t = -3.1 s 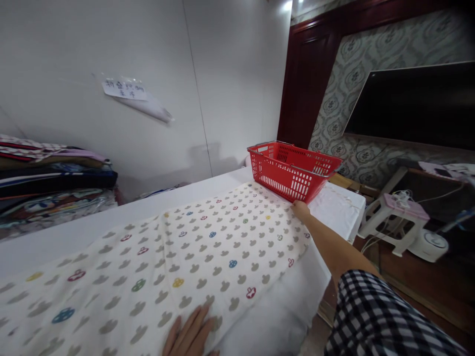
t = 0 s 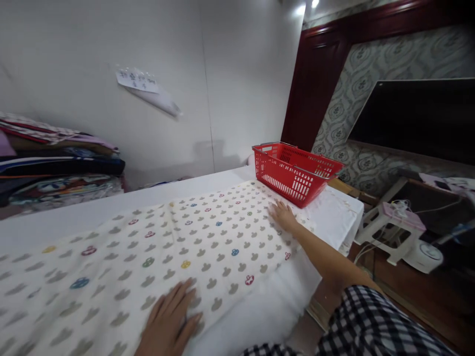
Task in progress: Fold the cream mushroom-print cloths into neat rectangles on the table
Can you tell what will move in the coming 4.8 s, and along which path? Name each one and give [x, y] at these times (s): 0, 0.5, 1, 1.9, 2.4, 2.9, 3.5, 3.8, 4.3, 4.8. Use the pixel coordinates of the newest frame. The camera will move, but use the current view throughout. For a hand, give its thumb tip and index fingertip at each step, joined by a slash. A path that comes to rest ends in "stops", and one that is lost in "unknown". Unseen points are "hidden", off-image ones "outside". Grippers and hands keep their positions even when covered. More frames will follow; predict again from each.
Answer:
cream mushroom-print cloth: [174, 247] [182, 263] [167, 277] [133, 305] [92, 326] [118, 318] [133, 313] [144, 317] [179, 287] [177, 294]
left hand: [190, 314]/[198, 290] outside/[159, 328] outside unknown

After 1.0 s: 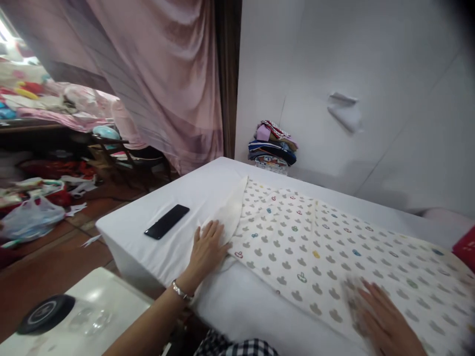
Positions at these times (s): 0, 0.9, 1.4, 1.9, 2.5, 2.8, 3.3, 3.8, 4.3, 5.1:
cream mushroom-print cloth: [315, 242] [304, 238] [301, 231] [297, 237] [303, 242] [303, 250] [315, 256] [318, 259] [325, 258] [326, 260]
left hand: [225, 244]/[223, 228] [205, 224]/[213, 223] [202, 170]/[200, 167] [178, 202]/[181, 201] [231, 324]/[242, 347] [234, 254]/[246, 255] [262, 206]/[255, 213] [283, 264]/[284, 267] [275, 263]/[276, 256] [266, 253]/[274, 256]
right hand: [359, 328]/[348, 298] [251, 250]/[242, 249] [256, 232]/[255, 239] [233, 283]/[225, 284] [275, 216]/[265, 218] [276, 243]/[279, 231] [268, 268]/[270, 252] [291, 254]/[279, 255] [291, 254]/[278, 252] [279, 267]/[274, 259]

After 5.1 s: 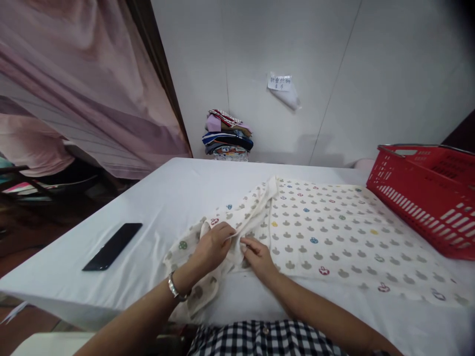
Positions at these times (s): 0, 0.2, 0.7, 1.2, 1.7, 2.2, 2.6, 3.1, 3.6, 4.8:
cream mushroom-print cloth: [278, 225] [278, 226] [274, 230] [273, 230] [277, 240] [274, 239] [277, 232] [273, 221] [272, 216] [273, 216]
left hand: [227, 239]/[236, 239] [216, 222]/[223, 219] [224, 246]/[232, 233] [203, 244]/[208, 238] [218, 203]/[222, 205] [212, 226]/[221, 226] [215, 215]/[215, 211] [178, 165]/[181, 167] [175, 175]/[175, 177] [211, 178]/[213, 178]
right hand: [242, 247]/[238, 241] [247, 244]/[241, 234] [237, 276]/[225, 256] [240, 257]/[237, 254] [256, 233]/[248, 229] [218, 229]/[215, 228] [213, 205]/[209, 197] [237, 182]/[234, 173] [271, 192]/[269, 188] [261, 181]/[262, 181]

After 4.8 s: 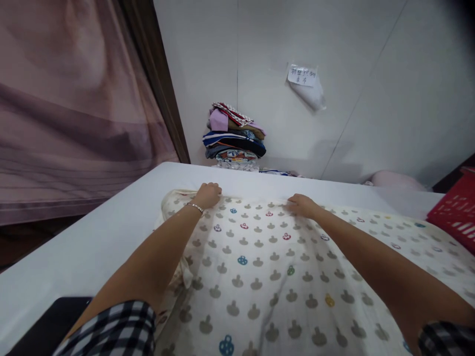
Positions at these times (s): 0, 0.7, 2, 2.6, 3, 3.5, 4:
cream mushroom-print cloth: [312, 265] [314, 266] [308, 256] [307, 261] [298, 254] [290, 251] [294, 245]
left hand: [218, 197]/[220, 196] [221, 195]/[220, 198] [230, 193]/[223, 182] [225, 202]/[225, 196] [259, 195]/[257, 191] [298, 208]/[295, 201] [293, 207]/[288, 196]
right hand: [287, 205]/[287, 204] [291, 203]/[289, 204] [278, 200]/[277, 190] [318, 205]/[311, 201] [348, 208]/[342, 203] [351, 202]/[347, 200] [378, 212]/[375, 206]

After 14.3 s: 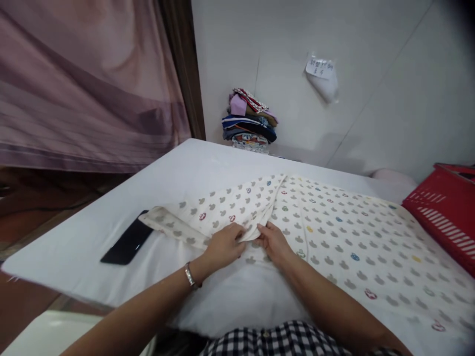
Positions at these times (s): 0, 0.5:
left hand: [244, 242]/[245, 236] [251, 223]/[250, 229]
right hand: [256, 225]/[255, 222] [257, 234]/[258, 236]

